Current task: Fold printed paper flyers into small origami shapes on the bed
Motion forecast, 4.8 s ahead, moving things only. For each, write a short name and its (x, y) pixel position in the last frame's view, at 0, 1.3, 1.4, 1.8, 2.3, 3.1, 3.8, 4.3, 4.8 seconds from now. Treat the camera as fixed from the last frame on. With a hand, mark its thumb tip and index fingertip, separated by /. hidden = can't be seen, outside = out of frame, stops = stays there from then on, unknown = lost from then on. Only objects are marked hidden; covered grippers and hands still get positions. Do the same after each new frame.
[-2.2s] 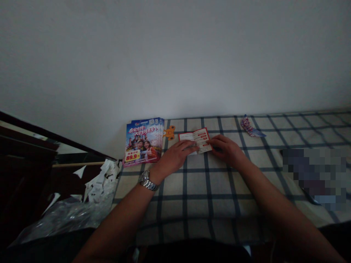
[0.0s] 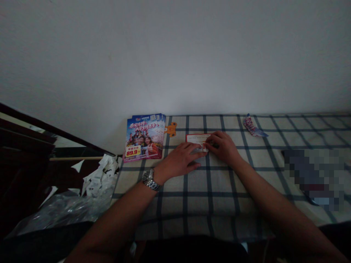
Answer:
right hand: (206, 144)/(207, 143) (208, 152)/(202, 148) (208, 152)/(202, 148) (209, 153)/(201, 148) (206, 152)/(202, 149) stops

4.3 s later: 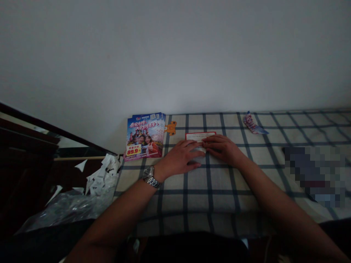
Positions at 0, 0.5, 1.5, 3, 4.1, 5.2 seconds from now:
right hand: (207, 150)/(202, 148) (208, 150)/(203, 149) (208, 150)/(208, 150) (208, 151)/(207, 150) (211, 143)/(211, 143) (212, 140)/(210, 138)

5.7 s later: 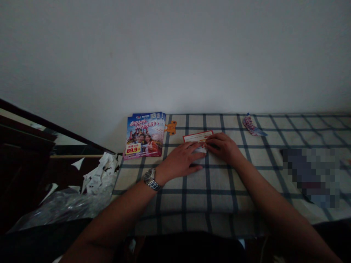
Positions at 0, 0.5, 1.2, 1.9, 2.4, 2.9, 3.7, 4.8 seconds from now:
left hand: (202, 168)/(205, 156) (201, 168)/(206, 156) (196, 160)/(203, 154) (196, 153)/(197, 145) (196, 149)/(195, 140) (196, 149)/(195, 141) (199, 164)/(203, 152) (197, 162)/(203, 149)
right hand: (207, 146)/(205, 145) (206, 147)/(205, 146) (205, 148)/(203, 146) (203, 153)/(198, 149) (202, 154)/(198, 149) (202, 152)/(195, 147) (206, 150)/(200, 147) (206, 150)/(201, 146)

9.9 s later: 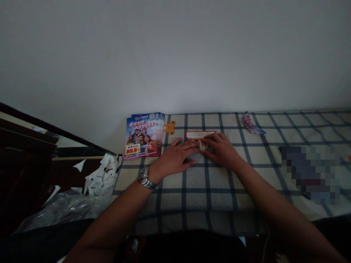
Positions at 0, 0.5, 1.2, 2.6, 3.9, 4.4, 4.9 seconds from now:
partly folded printed paper flyer: (201, 140) (201, 140) (200, 140) (199, 138) (197, 140) (197, 146) (194, 146)
left hand: (195, 163)/(202, 152) (192, 155)/(200, 151) (183, 145)/(191, 140) (195, 155)/(198, 144) (193, 151)/(196, 142) (196, 157)/(197, 144) (197, 158)/(196, 143)

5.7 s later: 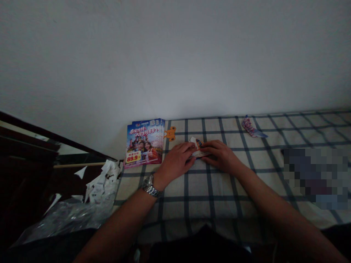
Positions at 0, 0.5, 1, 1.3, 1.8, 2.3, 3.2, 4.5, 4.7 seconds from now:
right hand: (203, 158)/(199, 152) (204, 156)/(200, 152) (205, 155)/(202, 154) (204, 152)/(203, 152) (203, 150)/(201, 147) (202, 150)/(201, 146) (203, 153)/(199, 146) (204, 156)/(199, 150) (204, 156)/(199, 151)

